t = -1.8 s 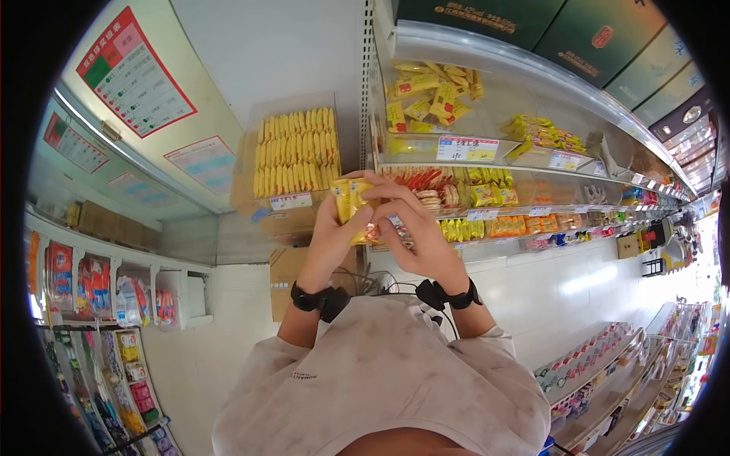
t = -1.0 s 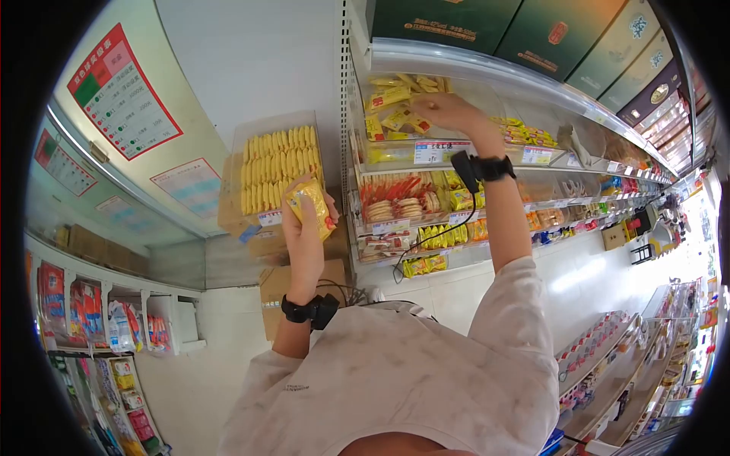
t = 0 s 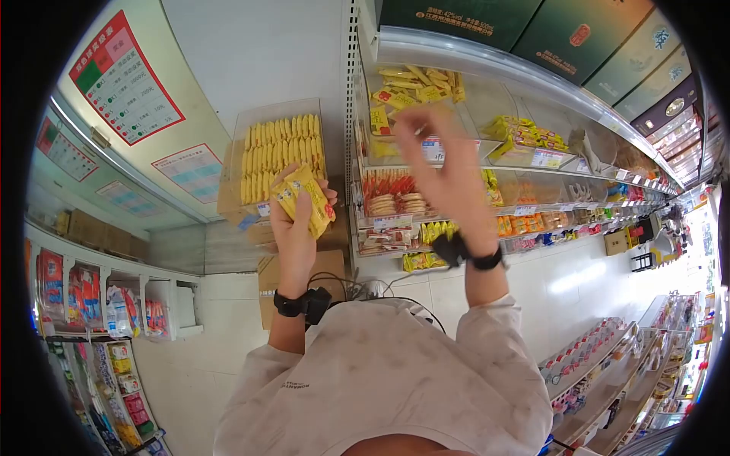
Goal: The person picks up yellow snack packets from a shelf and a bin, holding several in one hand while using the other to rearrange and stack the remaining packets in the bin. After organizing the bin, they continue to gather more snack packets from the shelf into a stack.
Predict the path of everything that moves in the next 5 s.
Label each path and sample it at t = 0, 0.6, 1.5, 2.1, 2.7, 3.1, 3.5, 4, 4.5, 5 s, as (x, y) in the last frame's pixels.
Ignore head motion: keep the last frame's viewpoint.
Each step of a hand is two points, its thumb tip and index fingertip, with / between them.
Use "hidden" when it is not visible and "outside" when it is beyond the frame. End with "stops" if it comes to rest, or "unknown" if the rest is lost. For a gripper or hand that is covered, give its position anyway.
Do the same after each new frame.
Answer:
stack of yellow snack packets: (306, 199) (310, 206) (331, 209) (336, 221) (307, 211) (312, 220) (312, 212) (297, 158) (315, 176) (308, 181)
yellow snack packet: (311, 198) (314, 205) (334, 209) hidden hidden hidden hidden hidden hidden hidden
yellow snack packet: hidden (395, 107) (394, 188) (345, 227) (324, 211) (323, 220) hidden hidden hidden hidden
left hand: (303, 191)/(298, 167) (306, 194)/(306, 173) (319, 197)/(338, 181) (331, 207)/(339, 188) (312, 207)/(302, 180) (306, 209)/(311, 193) (290, 198)/(305, 192) (294, 183)/(291, 176) (301, 203)/(298, 191) (297, 203)/(293, 188)
right hand: (400, 135)/(402, 115) (405, 121)/(403, 115) (418, 180)/(404, 166) (354, 231)/(343, 205) (332, 216)/(326, 202) (328, 224)/(317, 208) (314, 218)/(308, 202) (294, 171)/(308, 145) (300, 175)/(306, 169) (304, 181)/(307, 172)

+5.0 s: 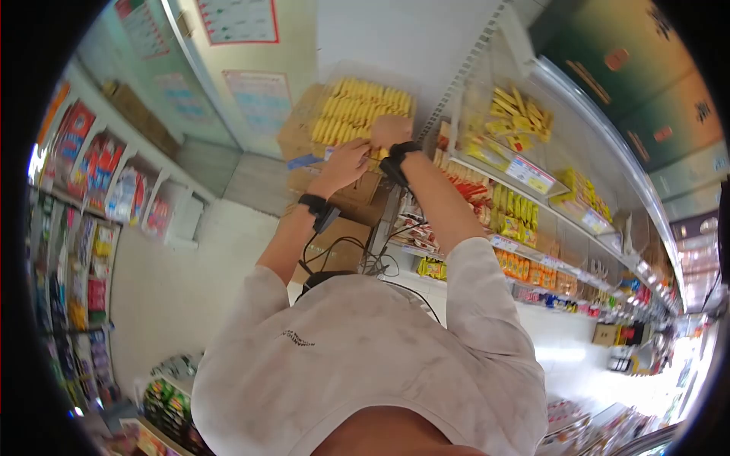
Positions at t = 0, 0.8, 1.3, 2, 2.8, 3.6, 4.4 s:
left hand: (367, 162)/(369, 147) (365, 163)/(368, 148) (373, 176)/(383, 146) (390, 176)/(392, 138) (386, 150)/(392, 136) (389, 155)/(387, 141) (383, 163)/(385, 149)
right hand: (379, 147)/(386, 140) (376, 147)/(389, 143) (377, 180)/(392, 157) (401, 161)/(403, 154) (400, 157)/(402, 149) (393, 155)/(397, 141) (385, 177)/(392, 162)

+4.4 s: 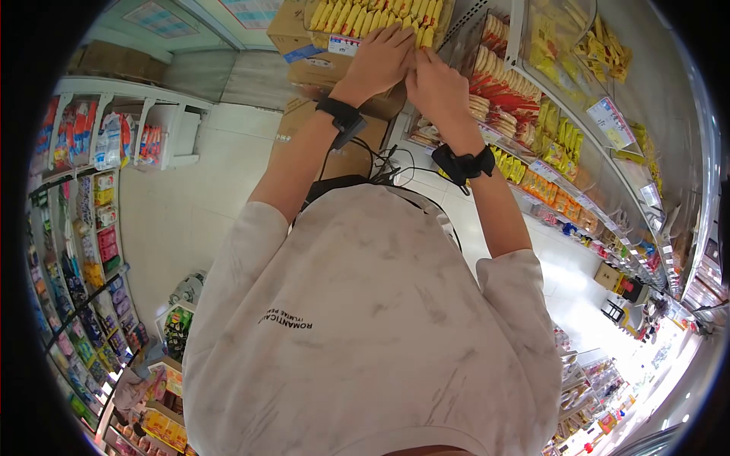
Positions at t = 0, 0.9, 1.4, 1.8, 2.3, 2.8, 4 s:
left hand: (410, 56)/(413, 38) (422, 53)/(411, 21) (414, 60)/(385, 20) (411, 23)/outside (432, 8)/outside (432, 11)/outside (511, 135)/(527, 98)
right hand: (412, 74)/(423, 56) (433, 76)/(434, 64) (441, 90)/(438, 73) (464, 113)/(458, 97) (552, 224)/(563, 206) outside (613, 57)/(622, 41)

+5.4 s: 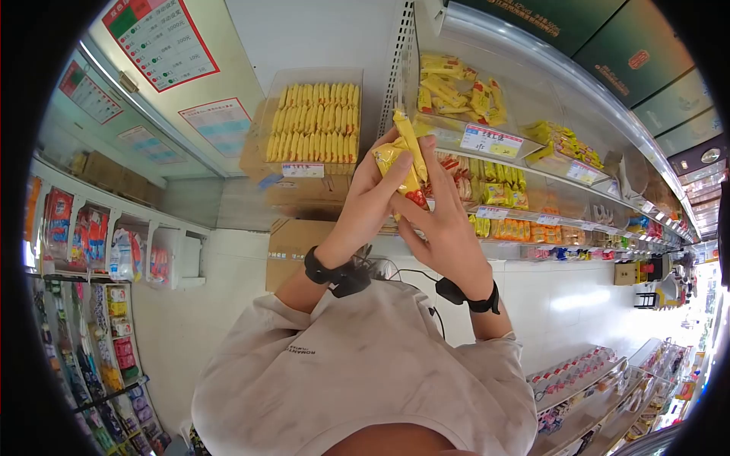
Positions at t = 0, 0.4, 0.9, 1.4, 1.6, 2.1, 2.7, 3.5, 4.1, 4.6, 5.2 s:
stack of yellow snack packets: (404, 162) (405, 170) (379, 166) (377, 175) (367, 173) (388, 180) (381, 185) (369, 182) (364, 180) (362, 169) (355, 172)
yellow snack packet: hidden hidden hidden hidden (463, 95) (466, 136) (386, 191) (376, 190) (373, 188) hidden hidden
yellow snack packet: hidden hidden hidden hidden hidden hidden hidden (446, 102) (460, 81) (393, 176) (370, 174)
left hand: (402, 151)/(409, 127) (397, 159)/(403, 131) (374, 150)/(392, 141) (376, 159)/(385, 134) (364, 152)/(374, 136) (379, 146)/(407, 151) (375, 155)/(397, 152) (367, 154)/(380, 147) (356, 152)/(371, 149) (346, 144)/(369, 136) (355, 150)/(360, 133)
right hand: (406, 216)/(391, 196) (424, 192)/(437, 166) (398, 223)/(404, 186) (447, 101)/(450, 102) (456, 100)/(457, 93) (485, 141)/(493, 118) (424, 152)/(425, 125) (461, 113)/(444, 89) (468, 94)/(471, 78) (404, 183)/(410, 160) (379, 215)/(381, 160)

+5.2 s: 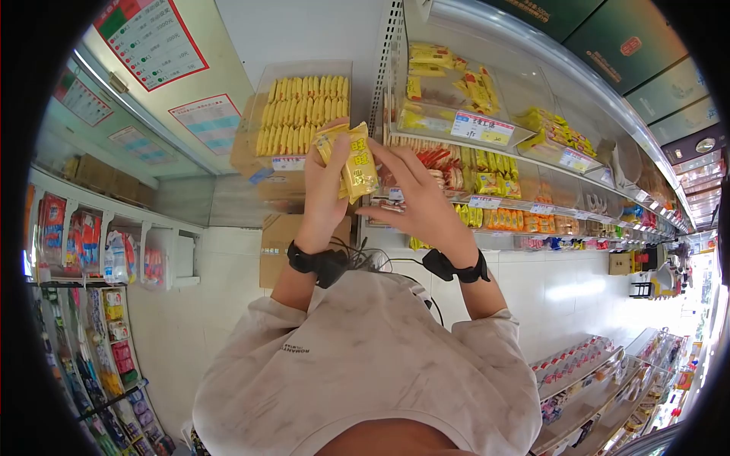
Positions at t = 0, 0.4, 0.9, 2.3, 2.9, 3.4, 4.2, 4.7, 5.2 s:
stack of yellow snack packets: (344, 162) (354, 161) (340, 158) (330, 151) (319, 151) (313, 150) (326, 151) (320, 182) (250, 203)
yellow snack packet: (359, 163) (367, 167) (354, 157) (344, 150) hidden hidden hidden hidden hidden
yellow snack packet: (414, 88) (414, 88) (414, 88) (377, 128) (326, 146) (325, 144) (343, 145) hidden hidden
yellow snack packet: hidden hidden hidden hidden hidden (477, 85) (492, 82) (348, 182) (264, 192)
left hand: (344, 139)/(349, 122) (347, 149)/(356, 126) (344, 144)/(340, 129) (329, 138)/(326, 122) (304, 147)/(323, 125) (309, 146)/(295, 127) (331, 144)/(323, 128) (325, 173)/(326, 150) (245, 191)/(250, 179)
right hand: (369, 204)/(370, 147) (382, 200)/(381, 144) (432, 79)/(426, 70) (399, 142)/(399, 121) (353, 154)/(346, 131) (471, 89)/(479, 79) (499, 107)/(500, 84) (356, 182)/(348, 142) (265, 186)/(265, 168)

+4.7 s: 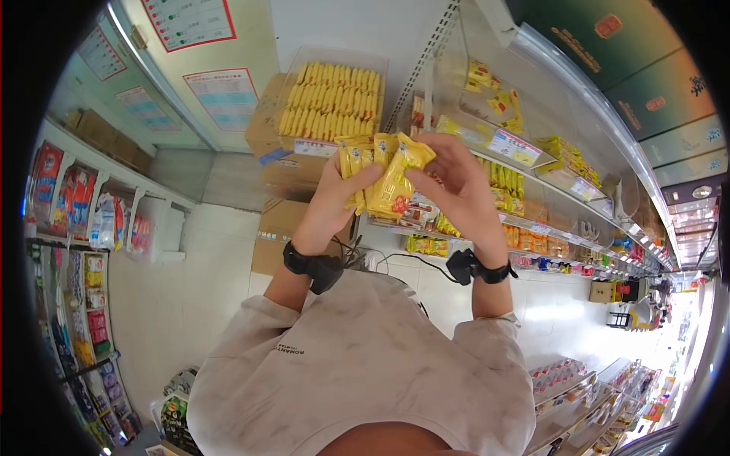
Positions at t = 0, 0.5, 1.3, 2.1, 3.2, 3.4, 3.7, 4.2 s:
stack of yellow snack packets: (371, 171) (282, 180) (314, 102) (316, 75) (318, 74) (316, 81) (314, 79) (307, 82)
yellow snack packet: (399, 176) (299, 171) (328, 106) hidden hidden hidden hidden hidden
left hand: (375, 163)/(375, 140) (280, 167)/(283, 155) (312, 96)/(306, 91) (316, 86)/(322, 75) (325, 81)/(312, 65) (315, 76)/(311, 61) (309, 89)/(307, 70) (298, 94)/(304, 72)
right hand: (413, 177)/(411, 138) (304, 165)/(305, 147) (329, 103)/(334, 94) (309, 90)/(334, 78) (314, 92)/(331, 77) (315, 93)/(329, 80) (314, 98)/(331, 69) (317, 99)/(318, 76)

